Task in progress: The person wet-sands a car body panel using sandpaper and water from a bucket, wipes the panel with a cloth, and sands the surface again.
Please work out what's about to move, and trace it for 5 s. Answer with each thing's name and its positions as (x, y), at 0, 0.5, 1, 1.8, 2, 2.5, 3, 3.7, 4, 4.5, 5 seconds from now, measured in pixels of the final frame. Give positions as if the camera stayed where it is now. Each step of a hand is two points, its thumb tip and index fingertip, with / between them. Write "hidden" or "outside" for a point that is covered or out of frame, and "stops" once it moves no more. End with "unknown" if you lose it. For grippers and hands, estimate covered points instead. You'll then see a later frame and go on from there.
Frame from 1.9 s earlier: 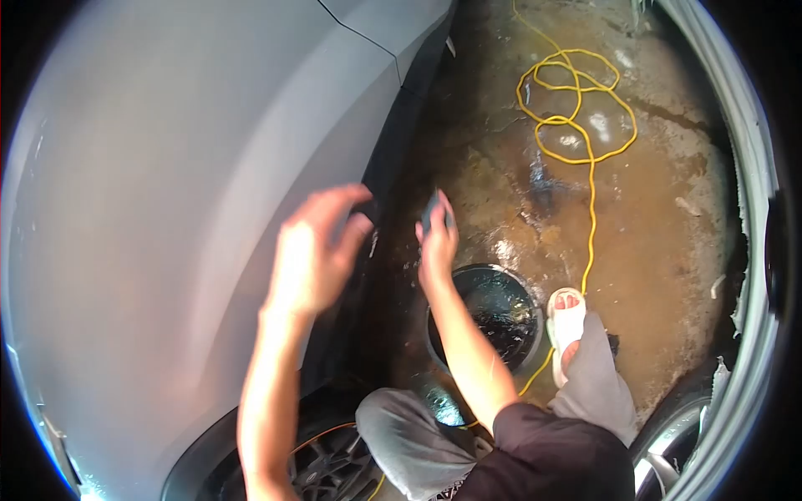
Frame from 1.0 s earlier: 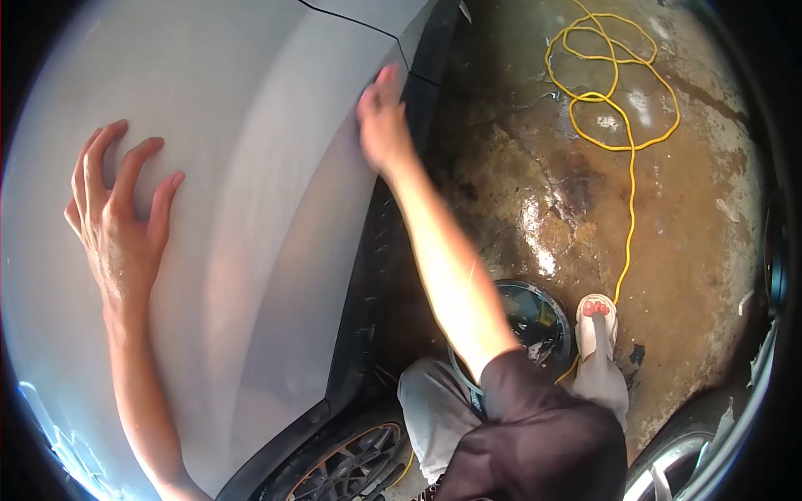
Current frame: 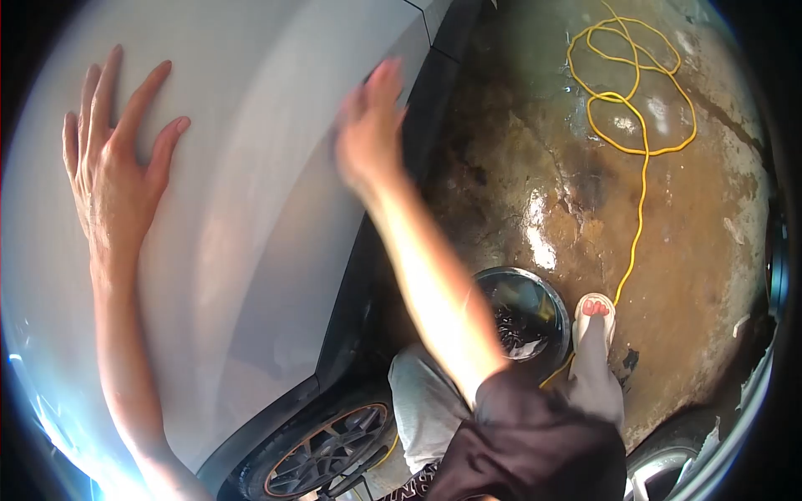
gray sandpaper sheet: (368, 90) (307, 172) (275, 237) (349, 123) (266, 342) (307, 231) (366, 96) (331, 164) (406, 43) (370, 83) (330, 177)
left hand: (172, 115)/(161, 67) (177, 114)/(168, 65) (168, 121)/(150, 84) (171, 123)/(155, 86) (180, 125)/(171, 85) (267, 187)/(280, 142) (270, 182)/(279, 137) (265, 177)/(277, 140) unknown
right hand: (347, 93)/(386, 65) (281, 203)/(321, 148) (250, 277)/(272, 221) (340, 120)/(368, 83) (258, 388)/(250, 345) (288, 260)/(316, 201) (343, 121)/(378, 81) (300, 201)/(340, 143) (384, 51)/(411, 31) (345, 95)/(386, 62) (300, 202)/(347, 155)

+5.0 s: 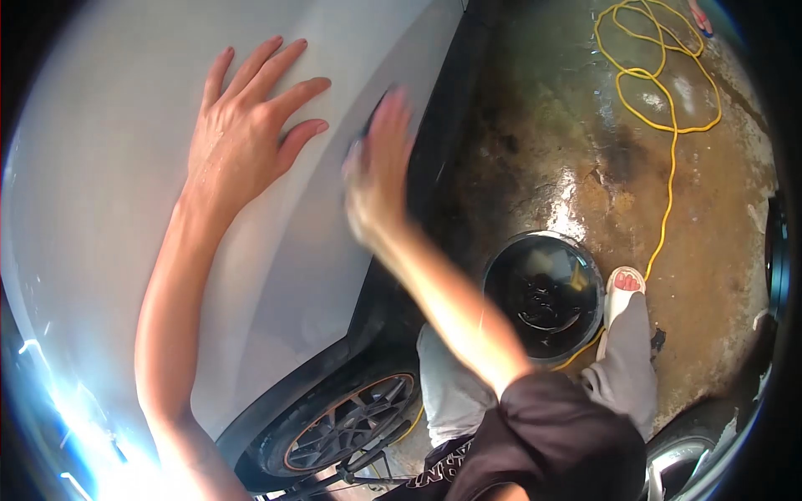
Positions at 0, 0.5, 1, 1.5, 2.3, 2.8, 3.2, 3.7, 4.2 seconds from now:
gray sandpaper sheet: (372, 125) (324, 213) (279, 315) (307, 312) (348, 230) (375, 121) (374, 125) (407, 53) (376, 160)
right hand: (340, 150)/(389, 104) (305, 246)/(332, 191) (276, 370)/(263, 327) (299, 349)/(297, 306) (324, 267)/(349, 207) (360, 137)/(385, 85) (361, 135)/(388, 84) (388, 70)/(420, 35) (348, 189)/(375, 143)

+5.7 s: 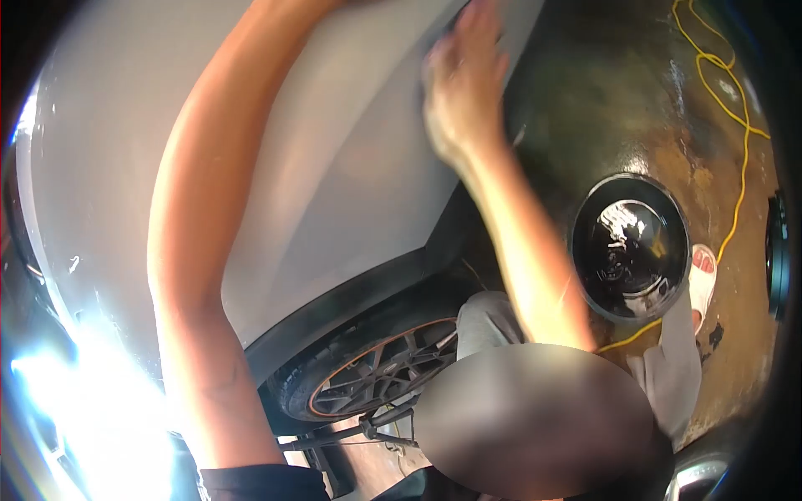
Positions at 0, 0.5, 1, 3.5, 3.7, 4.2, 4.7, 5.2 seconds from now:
gray sandpaper sheet: hidden hidden (475, 51) outside (387, 173) (491, 24) outside outside

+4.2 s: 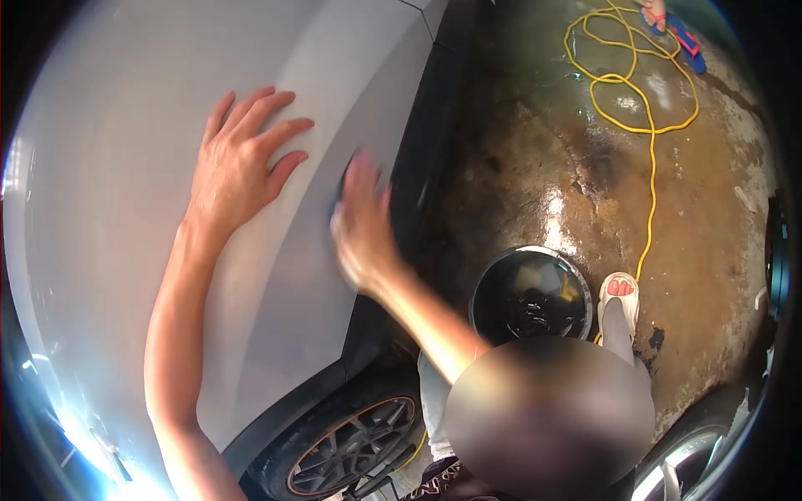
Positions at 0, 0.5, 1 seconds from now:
gray sandpaper sheet: (350, 180) (403, 56) (407, 52)
right hand: (332, 199)/(358, 155) (383, 77)/(409, 47) (389, 66)/(415, 44)

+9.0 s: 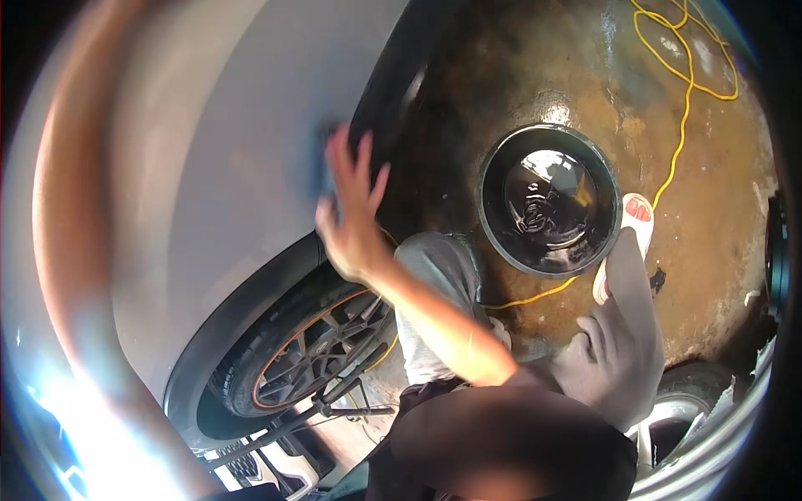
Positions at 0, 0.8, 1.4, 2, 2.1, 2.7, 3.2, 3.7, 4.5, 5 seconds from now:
gray sandpaper sheet: hidden outside outside outside (296, 100) outside outside outside outside (353, 117)

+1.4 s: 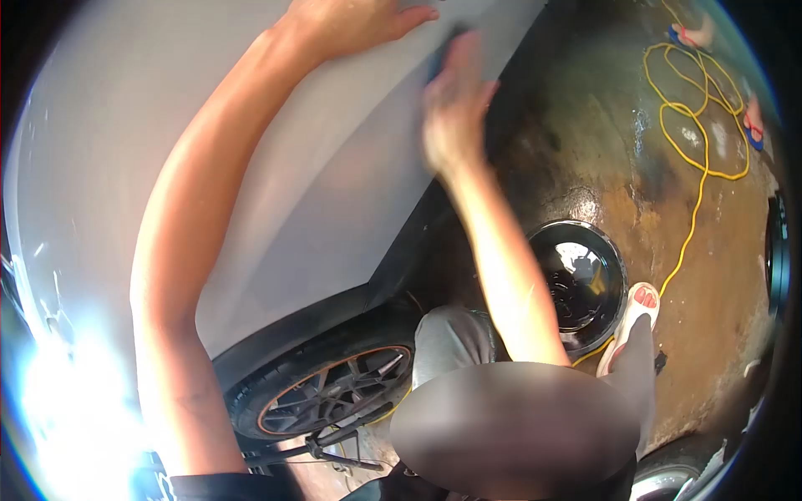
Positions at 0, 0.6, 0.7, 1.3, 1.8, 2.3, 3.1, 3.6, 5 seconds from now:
gray sandpaper sheet: (447, 55) (444, 80) (389, 175) outside (531, 15) (607, 23) (517, 35) (424, 197) (621, 277)
left hand: (429, 9)/outside (435, 13)/outside (422, 16)/outside (427, 12)/outside (422, 14)/outside (428, 10)/outside (433, 4)/outside (449, 26)/(462, 2) (540, 300)/(543, 275)
right hand: (424, 107)/(443, 69) (421, 111)/(456, 77) (372, 185)/(407, 136) (511, 6)/outside (511, 29)/(528, 20) (605, 11)/(584, 29) (505, 50)/(520, 42) (432, 164)/(460, 132) (626, 279)/(629, 272)

